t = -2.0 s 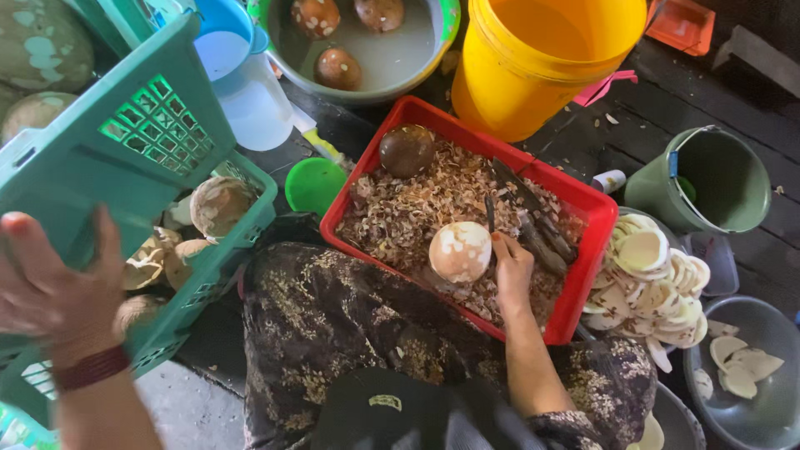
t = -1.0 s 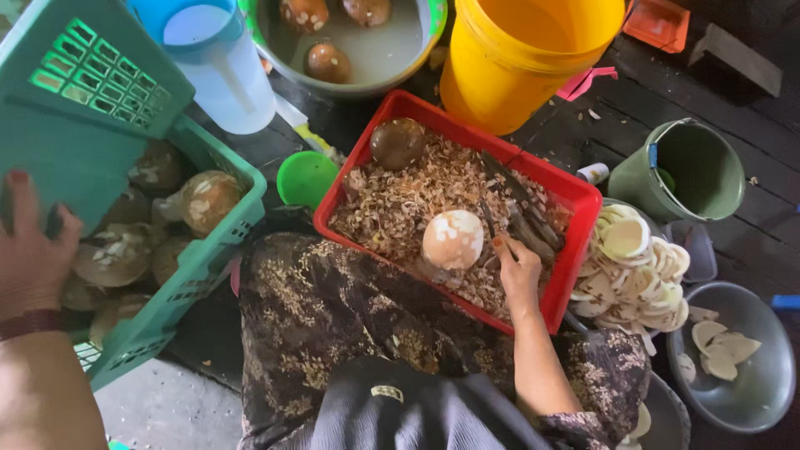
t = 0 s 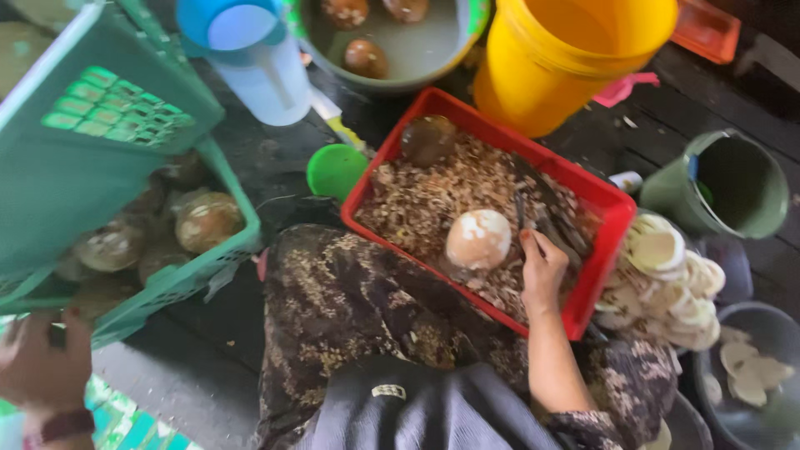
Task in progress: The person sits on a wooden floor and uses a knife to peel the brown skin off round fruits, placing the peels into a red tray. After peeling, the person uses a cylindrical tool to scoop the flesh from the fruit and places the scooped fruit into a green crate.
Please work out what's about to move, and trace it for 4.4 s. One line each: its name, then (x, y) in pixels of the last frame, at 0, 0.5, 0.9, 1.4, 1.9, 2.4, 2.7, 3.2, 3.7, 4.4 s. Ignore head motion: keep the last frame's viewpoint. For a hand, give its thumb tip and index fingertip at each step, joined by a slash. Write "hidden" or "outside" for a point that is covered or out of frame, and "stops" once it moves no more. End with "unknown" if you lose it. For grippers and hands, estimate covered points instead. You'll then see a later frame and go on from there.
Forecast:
green plastic crate with solid side panel: (81, 144) (250, 114) stops
green slotted crate of brown coconuts: (144, 250) (228, 227) stops
partly peeled white coconut: (479, 239) (497, 238) (504, 239) (507, 237) (505, 241) (510, 242) (517, 246) (507, 242) (489, 248) (511, 242)
small dark peeler: (521, 219) (512, 225) (533, 220) (542, 226) (534, 218) (537, 219) (538, 220) (547, 221) (497, 210) (533, 226)
left hand: (68, 328)/(64, 336) (504, 274)/(478, 199) (502, 276)/(500, 209) (514, 252)/(508, 203) (508, 260)/(505, 212) (511, 251)/(516, 218) (504, 263)/(526, 222) (508, 269)/(507, 219) (507, 250)/(508, 215) (507, 267)/(518, 218)
right hand: (525, 233)/(524, 230) (518, 230)/(514, 222) (541, 229)/(522, 220) (542, 220)/(534, 213) (527, 238)/(518, 228) (519, 234)/(517, 228) (543, 233)/(530, 226) (530, 231)/(523, 230) (518, 231)/(520, 227) (525, 239)/(528, 230)

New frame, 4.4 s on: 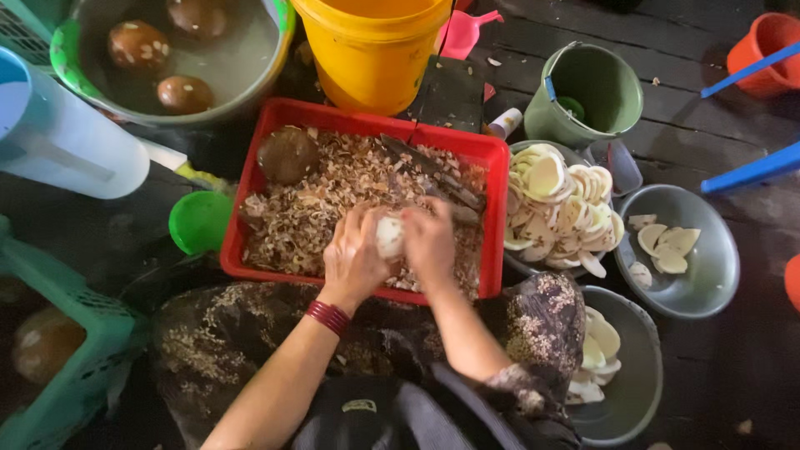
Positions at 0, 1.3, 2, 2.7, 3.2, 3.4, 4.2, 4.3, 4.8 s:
partly peeled white coconut: (386, 236) (382, 239) (378, 235) (380, 236) (377, 244) (374, 236) (370, 244) (372, 242) (376, 241)
small dark peeler: (412, 209) (415, 203) (398, 199) (398, 202) (409, 208) (401, 206) (392, 204) (390, 200) (385, 199)
left hand: (396, 260)/(382, 212) (386, 248)/(374, 212) (387, 250)/(374, 215) (397, 252)/(372, 208) (383, 271)/(367, 216) (400, 262)/(360, 205) (380, 271)/(355, 216) (384, 260)/(362, 210) (390, 265)/(368, 213)
right hand: (408, 225)/(411, 214) (414, 209)/(410, 208) (398, 226)/(400, 217) (401, 221)/(398, 219) (417, 216)/(411, 216) (407, 221)/(404, 217) (401, 217)/(389, 211) (398, 214)/(387, 209) (381, 214)/(374, 220)

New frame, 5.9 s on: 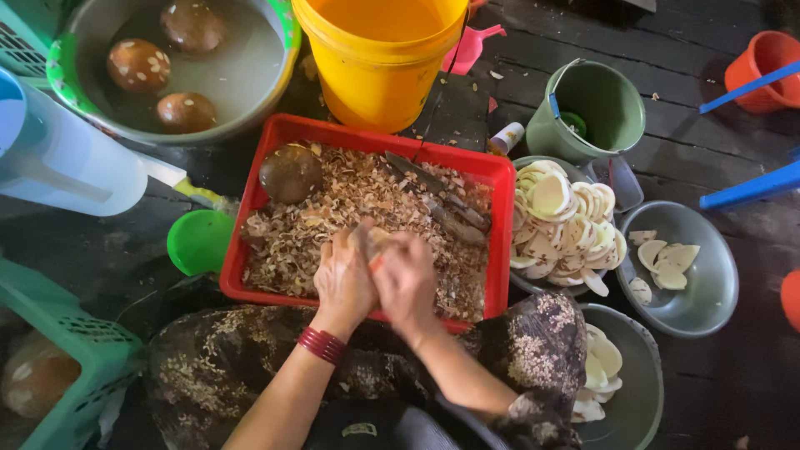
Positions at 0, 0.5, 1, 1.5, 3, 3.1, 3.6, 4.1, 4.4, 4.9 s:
partly peeled white coconut: (374, 247) (379, 248) (382, 253) (388, 259) (377, 260) (384, 254) (379, 257) (389, 259) (374, 255) (382, 256)
small dark peeler: (366, 241) (388, 208) (396, 212) (391, 217) (368, 241) (391, 208) (391, 228) (389, 220) (367, 236) (392, 209)
left hand: (386, 261)/(367, 218) (388, 273)/(381, 223) (400, 279)/(383, 229) (391, 284)/(391, 225) (393, 265)/(382, 222) (392, 270)/(387, 228) (399, 278)/(380, 230) (390, 290)/(387, 228) (392, 266)/(361, 213) (394, 279)/(378, 228)
right hand: (386, 258)/(385, 247) (393, 242)/(389, 246) (398, 235)/(391, 241) (403, 222)/(393, 226) (392, 241)/(394, 239) (398, 241)/(392, 244) (394, 240)/(385, 241) (403, 229)/(395, 228) (391, 251)/(389, 239) (393, 236)/(386, 235)

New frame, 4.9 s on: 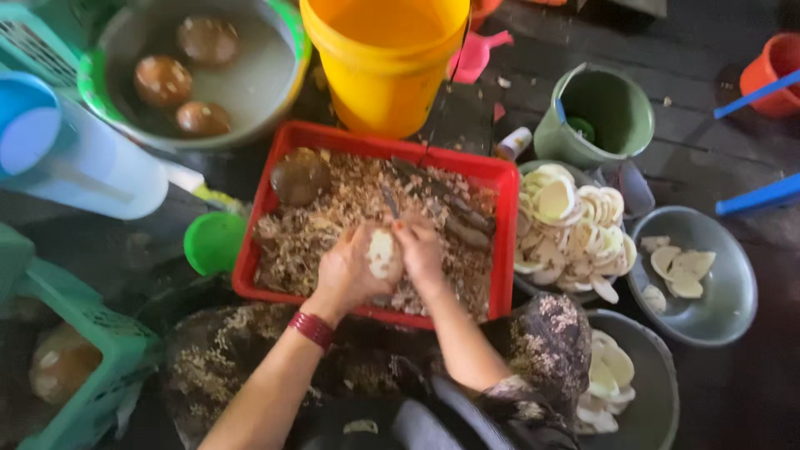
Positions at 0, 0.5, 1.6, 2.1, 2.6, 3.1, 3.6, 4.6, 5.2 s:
small dark peeler: (392, 207) (382, 228) (395, 218) (399, 206) (363, 245) (403, 210) (380, 231) (395, 219) (395, 210)
left hand: (395, 275)/(377, 225) (388, 260)/(370, 224) (388, 268)/(382, 229) (392, 279)/(380, 219) (400, 263)/(379, 220) (399, 269)/(382, 227) (401, 251)/(387, 220) (400, 266)/(369, 210) (398, 270)/(375, 222)
right hand: (394, 234)/(387, 233) (389, 233)/(384, 230) (397, 230)/(388, 233) (407, 226)/(400, 230) (381, 246)/(388, 235) (402, 229)/(399, 222) (402, 238)/(398, 234) (396, 236)/(394, 226) (395, 225)/(387, 225)

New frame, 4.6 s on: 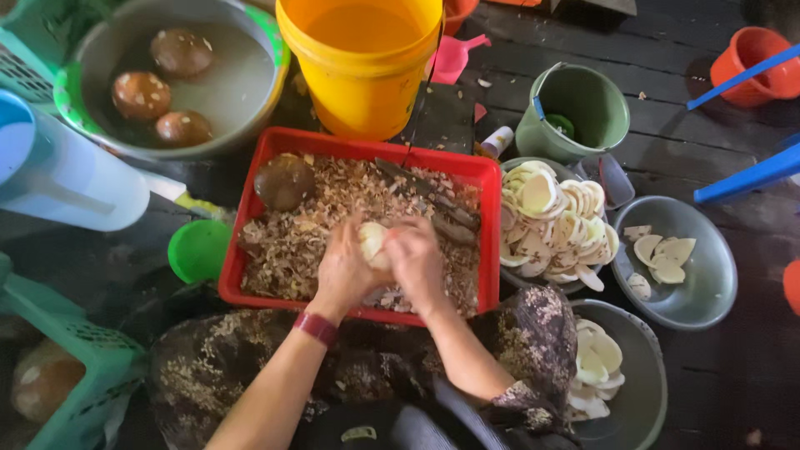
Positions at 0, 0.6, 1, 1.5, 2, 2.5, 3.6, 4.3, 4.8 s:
partly peeled white coconut: (372, 246) (377, 253) (374, 254) (381, 243) (375, 244) (368, 247) (377, 245) (369, 251) (340, 246)
small dark peeler: (385, 224) (383, 213) (387, 221) (387, 210) (361, 223) (358, 226) (371, 218) (409, 245) (421, 267)
left hand: (391, 269)/(359, 215) (389, 274)/(365, 227) (388, 282)/(365, 221) (396, 261)/(377, 219) (402, 271)/(371, 222) (388, 268)/(353, 216) (396, 265)/(374, 223) (382, 281)/(354, 223) (362, 264)/(319, 225)
right hand: (387, 240)/(384, 231) (385, 229)/(377, 230) (404, 229)/(393, 230) (388, 230)/(387, 231) (375, 242)/(379, 236) (384, 247)/(381, 243) (385, 237)/(385, 234) (407, 249)/(408, 244) (439, 236)/(449, 208)

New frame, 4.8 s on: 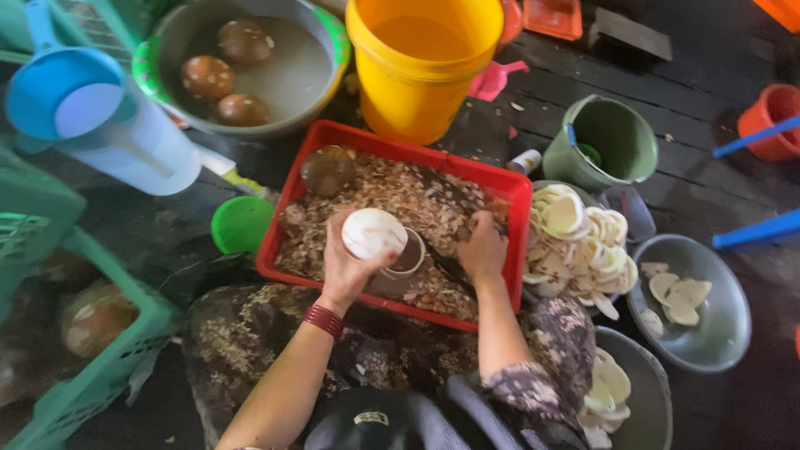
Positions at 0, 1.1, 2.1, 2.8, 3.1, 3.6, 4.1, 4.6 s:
partly peeled white coconut: (374, 235) (345, 233) (330, 219) outside (17, 35) (124, 79) (360, 214) (372, 233)
large knife with wrapped handle: (472, 228) (372, 239) (342, 227) (402, 248) (414, 240) (460, 218) (402, 252) (396, 263)
left hand: (392, 255)/(356, 213) (301, 210)/(343, 203) (292, 209)/(331, 196) (43, 45)/outside (41, 64)/outside (87, 60)/(73, 41) (322, 209)/(354, 191) (331, 209)/(366, 197)
right hand: (461, 243)/(475, 217) (406, 294)/(407, 277) (373, 253)/(379, 233) (422, 281)/(420, 269) (430, 270)/(430, 259) (459, 233)/(462, 235) (404, 277)/(410, 271) (395, 282)/(402, 263)

